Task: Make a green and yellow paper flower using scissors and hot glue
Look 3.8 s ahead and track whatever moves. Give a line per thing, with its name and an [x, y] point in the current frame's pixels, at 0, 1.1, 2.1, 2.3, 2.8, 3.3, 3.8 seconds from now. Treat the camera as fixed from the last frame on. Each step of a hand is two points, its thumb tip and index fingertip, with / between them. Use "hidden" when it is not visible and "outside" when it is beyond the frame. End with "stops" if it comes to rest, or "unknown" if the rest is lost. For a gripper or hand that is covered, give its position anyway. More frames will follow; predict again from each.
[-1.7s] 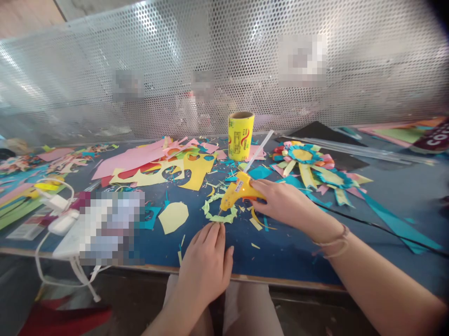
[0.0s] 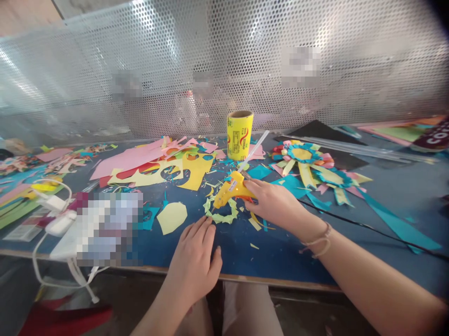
yellow hot glue gun: [234, 188] [233, 188] [234, 183] [234, 184] [233, 183] [240, 176] [236, 180]
right hand: [247, 198]/[245, 190] [245, 197]/[243, 192] [245, 193]/[244, 187] [245, 193]/[244, 189] [244, 193]/[242, 187] [250, 189]/[249, 181] [247, 191]/[246, 184]

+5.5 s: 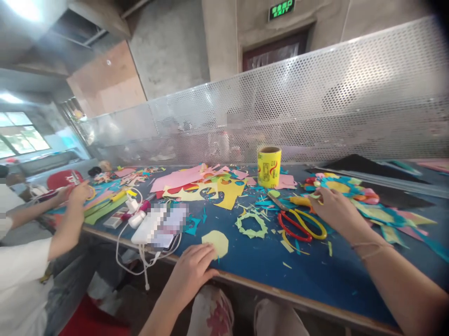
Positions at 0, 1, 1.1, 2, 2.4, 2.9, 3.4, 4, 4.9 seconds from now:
yellow hot glue gun: [303, 201] [319, 208] stops
pale yellow paper circle: [215, 244] [255, 214] [255, 215] [253, 224] stops
left hand: [216, 267]/[220, 252] [251, 204]/[249, 208] [250, 206]/[248, 210] [249, 215]/[248, 216] [247, 218]/[247, 216] [244, 219]/[250, 224] [248, 221]/[249, 227] [247, 226]/[249, 227] [248, 229]/[247, 229]
right hand: [312, 196]/[305, 197] [261, 208]/[258, 202] [259, 211]/[257, 204] [258, 220]/[254, 214] [255, 223]/[252, 213] [258, 225]/[255, 233] [258, 229]/[254, 236] [261, 232]/[257, 237] [256, 232]/[253, 237]

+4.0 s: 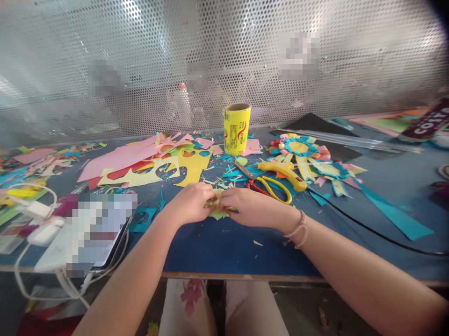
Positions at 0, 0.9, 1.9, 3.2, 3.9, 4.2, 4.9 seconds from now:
green paper flower ring: [219, 207] [217, 206] [219, 206] [221, 207] [219, 207] [219, 207] [206, 193]
pale yellow paper circle: [217, 203] [217, 202] [219, 203] [222, 203] [219, 204] [218, 202] [217, 182]
left hand: [213, 206]/[215, 206] [214, 209]/[213, 209] [209, 209]/[210, 205] [213, 212]/[214, 205] [211, 205]/[214, 198] [208, 194]/[209, 191] [208, 184]/[208, 171]
right hand: [229, 211]/[224, 217] [223, 213]/[220, 219] [233, 203]/[234, 211] [234, 205]/[230, 204] [232, 200]/[227, 202] [223, 195]/[219, 189] [218, 186]/[216, 166]

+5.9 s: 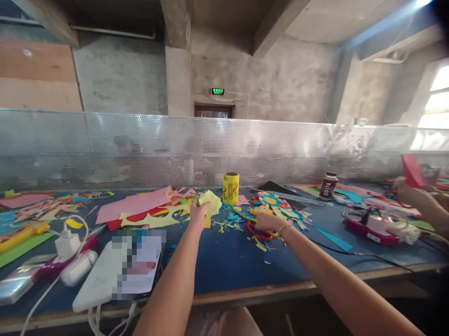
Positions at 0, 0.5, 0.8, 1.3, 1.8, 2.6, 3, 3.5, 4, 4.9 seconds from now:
green paper flower ring: [210, 203] [209, 204] [209, 206] [212, 208] [211, 209] [214, 209] [213, 210] [213, 208] [214, 211] [215, 219]
pale yellow paper circle: [210, 203] [209, 204] [209, 206] [212, 208] [211, 209] [214, 209] [213, 210] [213, 208] [214, 211] [215, 220]
scissors with red and yellow handles: [257, 229] [248, 208] [236, 217] [237, 218] [237, 218] [240, 218] [238, 218] [240, 209] [239, 209] [238, 217]
left hand: [210, 202]/[206, 198] [210, 203]/[202, 198] [211, 203]/[203, 198] [214, 205]/[206, 198] [213, 206]/[206, 197] [216, 208]/[207, 198] [214, 207]/[204, 198] [214, 207]/[205, 198] [215, 208]/[210, 199] [218, 213]/[211, 203]
right hand: [253, 223]/[253, 222] [245, 207]/[249, 205] [234, 219]/[237, 210] [235, 219]/[237, 212] [237, 219]/[237, 211] [236, 219]/[239, 215] [237, 219]/[238, 211] [239, 211]/[242, 207] [240, 213]/[241, 204] [241, 220]/[239, 209]

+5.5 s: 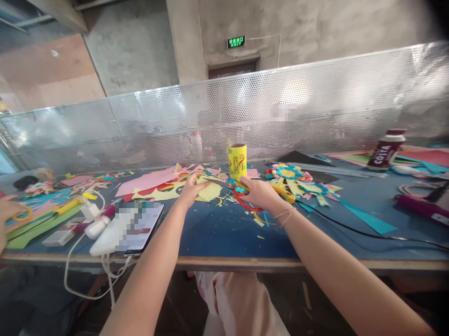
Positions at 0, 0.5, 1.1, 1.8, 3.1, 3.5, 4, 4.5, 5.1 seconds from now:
right hand: [238, 194]/[241, 188] [232, 195]/[238, 187] [233, 195]/[238, 185] [232, 194]/[238, 183] [233, 195]/[237, 184] [232, 193]/[239, 184] [233, 194]/[239, 183] [233, 194]/[238, 183] [228, 195]/[238, 183]

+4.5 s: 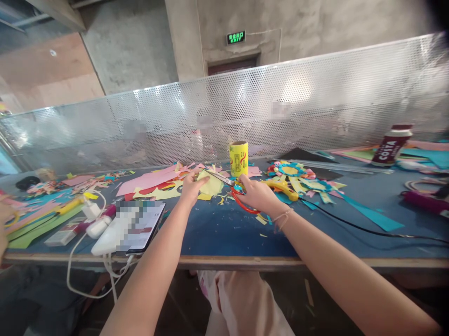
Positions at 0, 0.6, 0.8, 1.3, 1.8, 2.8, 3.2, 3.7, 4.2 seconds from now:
green paper flower ring: [210, 184] [209, 183] [210, 184] [209, 184] [210, 186] [217, 176] [223, 183] [224, 187] [225, 190]
pale yellow paper circle: [210, 184] [209, 183] [210, 184] [209, 184] [210, 186] [218, 177] [223, 183] [224, 187] [225, 190]
scissors with red and yellow handles: [236, 190] [236, 189] [236, 190] [236, 189] [236, 189] [247, 209] stops
left hand: [210, 176]/[205, 171] [207, 174]/[201, 173] [208, 175]/[201, 173] [209, 175]/[202, 172] [211, 177]/[204, 173] [208, 186]/[214, 181] [214, 190]/[219, 183] [217, 180]/[214, 175] [220, 184]/[219, 180]
right hand: [235, 192]/[239, 181] [230, 193]/[240, 181] [232, 191]/[240, 180] [232, 191]/[240, 180] [233, 191]/[241, 179] [238, 197]/[229, 190] [231, 183]/[234, 182] [231, 185]/[237, 183] [232, 187]/[239, 185]

